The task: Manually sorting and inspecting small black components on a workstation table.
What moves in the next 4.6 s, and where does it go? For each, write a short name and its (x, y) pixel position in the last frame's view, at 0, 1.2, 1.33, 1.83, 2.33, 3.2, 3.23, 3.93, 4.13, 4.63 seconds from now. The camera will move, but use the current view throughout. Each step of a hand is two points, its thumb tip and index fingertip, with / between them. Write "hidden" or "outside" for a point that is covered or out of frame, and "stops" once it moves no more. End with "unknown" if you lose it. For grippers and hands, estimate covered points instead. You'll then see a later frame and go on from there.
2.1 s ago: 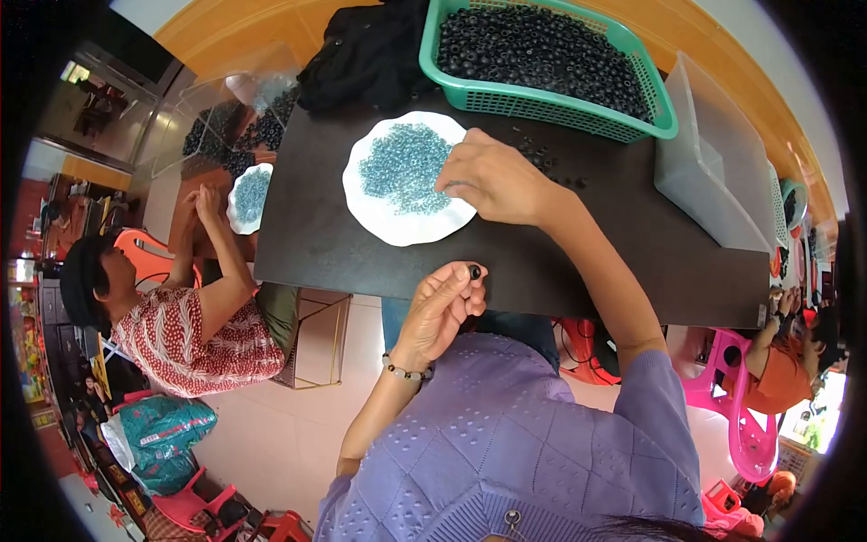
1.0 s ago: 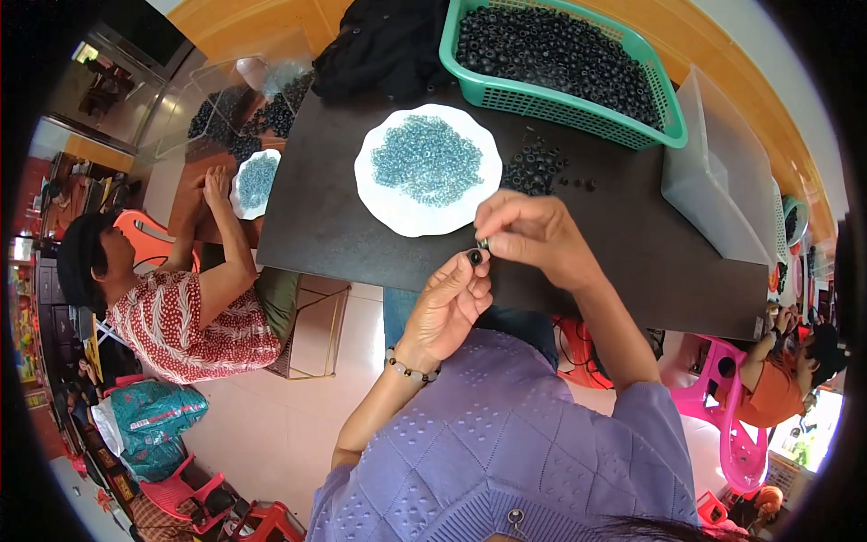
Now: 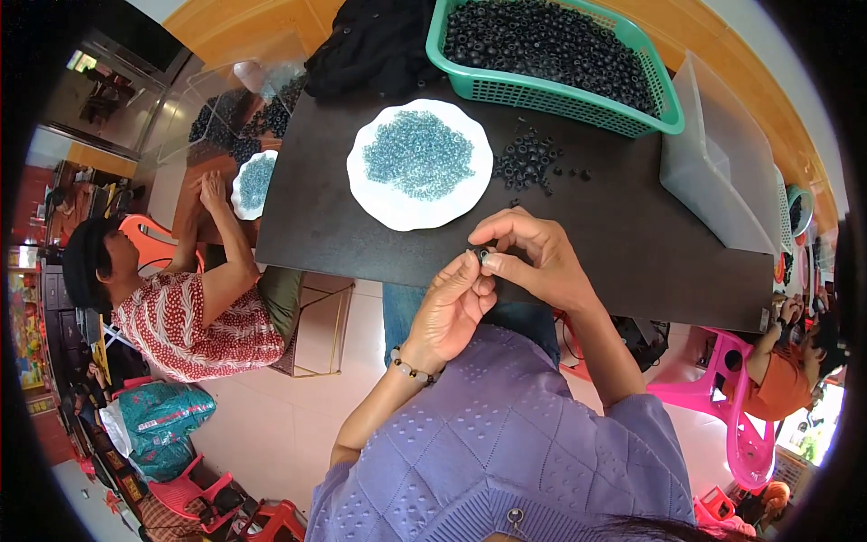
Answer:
round black plastic housing: (482, 255) (486, 262) (482, 261) (483, 263) (483, 263) (490, 264) (490, 264) (502, 273) stops
small black plastic ring: (572, 172) (572, 172) (572, 172) (572, 172) (589, 171) (555, 228) (555, 230) (516, 273) (515, 277) (511, 280)
tiny clear blue bead: (484, 255) (486, 262) (482, 261) (483, 263) (483, 263) (490, 264) (491, 264) (502, 273) (503, 274) hidden
left hand: (465, 252)/(486, 256) (474, 264)/(492, 260) (472, 262)/(492, 259) (472, 263)/(493, 262) (471, 263)/(492, 263) (478, 264)/(496, 266) (479, 264)/(495, 267) (486, 276)/(503, 276) stops
right hand: (488, 263)/(479, 243) (602, 191)/(602, 180) (607, 183)/(607, 170) (583, 177)/(582, 161) (592, 173)/(584, 163) (561, 233)/(561, 224) (560, 235)/(561, 226) (526, 284)/(524, 269) (522, 287)/(522, 272) (519, 287)/(517, 274)

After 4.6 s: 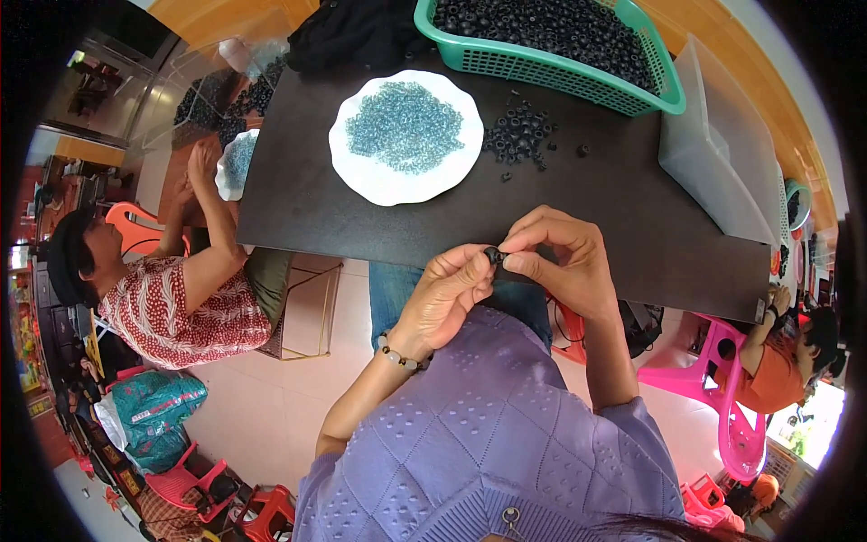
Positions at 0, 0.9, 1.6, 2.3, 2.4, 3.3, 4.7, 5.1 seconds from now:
round black plastic housing: (493, 255) (490, 269) (496, 275) (498, 294) (498, 294) (497, 263) (596, 165) hidden
small black plastic ring: (501, 257) (498, 270) (500, 277) (502, 297) (502, 296) (501, 268) hidden hidden
left hand: (477, 256)/(493, 253) (470, 272)/(484, 272) (484, 277)/(493, 271) (490, 298)/(496, 290) (490, 299)/(497, 290) (485, 268)/(494, 264) (449, 230)/(462, 244) (463, 234)/(472, 249)
right hand: (511, 265)/(508, 251) (503, 291)/(476, 261) (508, 285)/(480, 262) (500, 302)/(484, 283) (501, 304)/(485, 284) (512, 286)/(479, 243) (605, 179)/(597, 154) (736, 141)/(741, 136)

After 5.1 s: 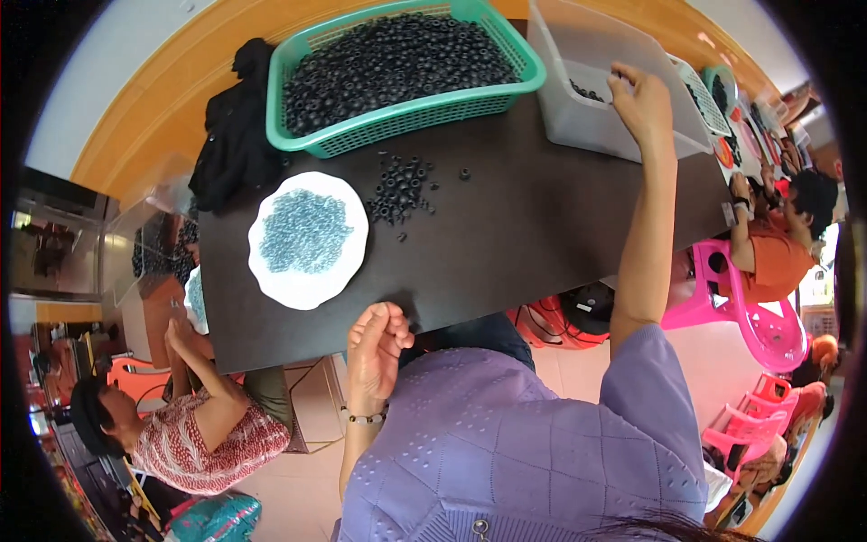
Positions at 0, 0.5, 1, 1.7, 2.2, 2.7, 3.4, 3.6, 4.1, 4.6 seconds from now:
round black plastic housing: (465, 175) (465, 175) (465, 169) (410, 284) (401, 309) (397, 313) (384, 309) (381, 312) (380, 327) (379, 338)
left hand: (380, 308)/(393, 317) (379, 310)/(393, 323) (382, 312)/(400, 318) (384, 308)/(402, 301) (379, 318)/(393, 298) (374, 319)/(386, 302) (361, 378)/(332, 298) (322, 434)/(299, 337) (314, 489)/(313, 453) (355, 347)/(381, 329)
right hand: (609, 71)/(613, 62) (545, 104)/(544, 99) (471, 176)/(461, 157) (414, 278)/(401, 281) (407, 309)/(393, 300) (402, 323)/(392, 303) (393, 316)/(377, 298) (394, 321)/(375, 302) (388, 341)/(372, 321) (391, 344)/(380, 329)

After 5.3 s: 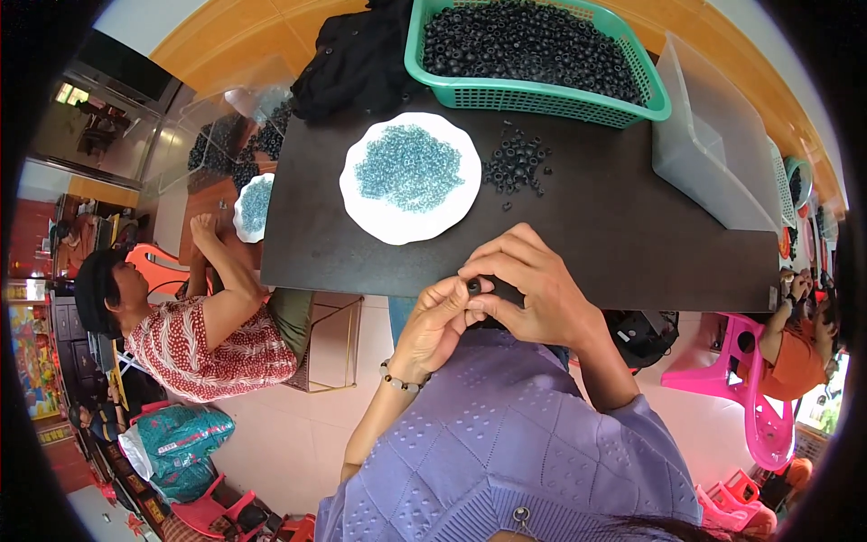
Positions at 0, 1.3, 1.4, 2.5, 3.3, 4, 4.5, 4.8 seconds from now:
round black plastic housing: (474, 286) (458, 264) (456, 270) (423, 255) (456, 254) (463, 259) (483, 264) (486, 270)
tiny clear blue bead: hidden hidden hidden (407, 185) (457, 250) (472, 258) (483, 263) (486, 270)
left hand: (460, 283)/(482, 281) (446, 265)/(462, 268) (448, 269)/(462, 270) (416, 261)/(439, 253) (437, 252)/(466, 258) (453, 259)/(470, 264) (467, 263)/(490, 262) (470, 266)/(493, 267)
right hand: (482, 302)/(476, 275) (450, 192)/(440, 186) (432, 195)/(421, 193) (414, 193)/(416, 191) (463, 245)/(463, 248) (470, 255)/(461, 249) (491, 271)/(479, 255) (497, 279)/(485, 259)

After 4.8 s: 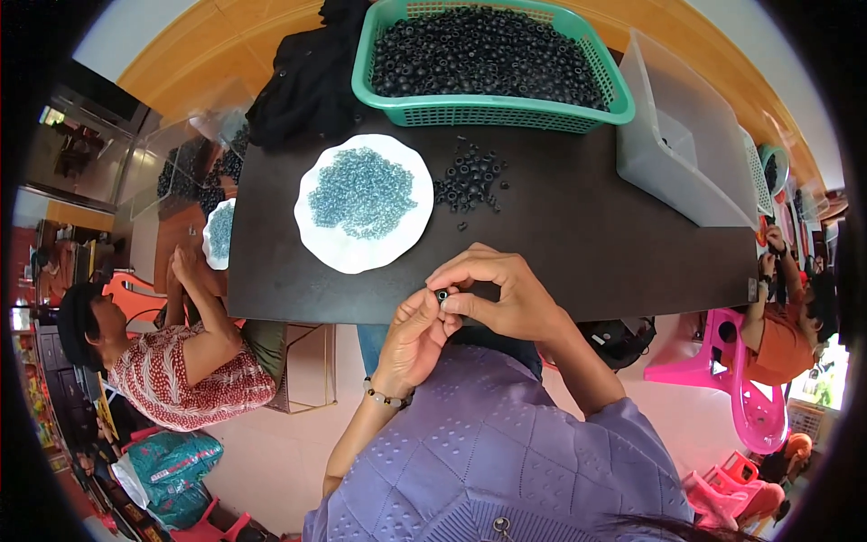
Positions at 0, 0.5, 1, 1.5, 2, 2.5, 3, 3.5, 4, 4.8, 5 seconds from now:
small black plastic ring: (497, 210) (497, 210) (496, 204) (514, 208) (503, 233) (463, 281) (456, 291) (457, 293) (462, 287) (456, 295) (457, 298)
left hand: (426, 292)/(450, 290) (415, 290)/(440, 285) (417, 292)/(443, 288) (417, 288)/(443, 286) (421, 287)/(442, 287) (431, 291)/(455, 287) (432, 295)/(452, 294) (434, 295)/(452, 296) (432, 292)/(441, 312) (436, 297)/(452, 296) (438, 301)/(452, 299)
right hand: (452, 304)/(439, 286) (521, 213)/(520, 201) (504, 209)/(508, 194) (524, 203)/(514, 203) (509, 234)/(506, 228) (473, 283)/(468, 273) (463, 295)/(461, 282) (463, 298)/(464, 286) (469, 293)/(470, 281) (463, 299)/(463, 288) (462, 303)/(460, 288)

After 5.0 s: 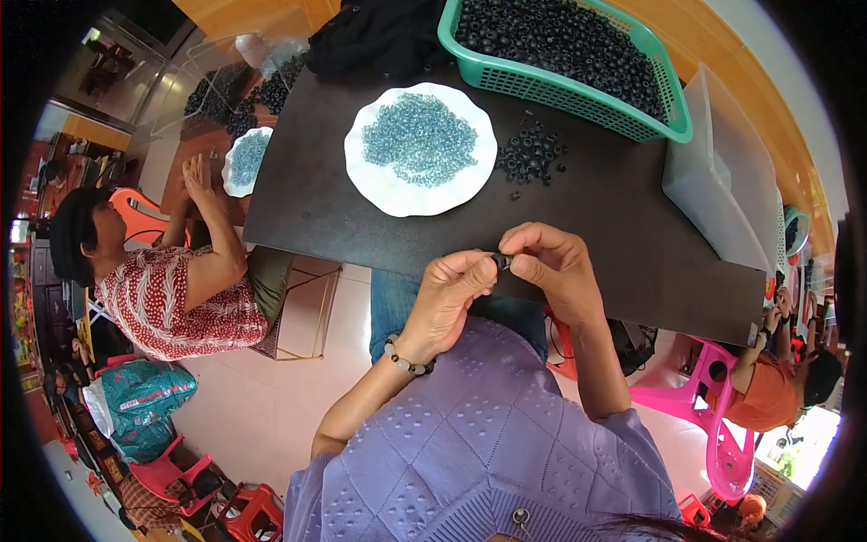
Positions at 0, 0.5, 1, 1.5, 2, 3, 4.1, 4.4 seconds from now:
round black plastic housing: (499, 260) (504, 274) (510, 292) (511, 276) (511, 261) (519, 240) hidden hidden
small black plastic ring: (505, 263) (511, 275) (514, 294) (516, 278) (518, 262) hidden hidden hidden
left hand: (484, 262)/(496, 264) (494, 273)/(504, 272) (502, 293)/(508, 289) (518, 339)/(511, 331) (501, 267)/(508, 266) (491, 250)/(506, 258) (467, 238)/(488, 247) (467, 238)/(489, 248)
right hand: (512, 268)/(510, 253) (519, 284)/(488, 259) (519, 303)/(494, 278) (514, 340)/(500, 315) (552, 260)/(497, 245) (535, 243)/(518, 230) (586, 162)/(587, 150) (560, 161)/(562, 149)

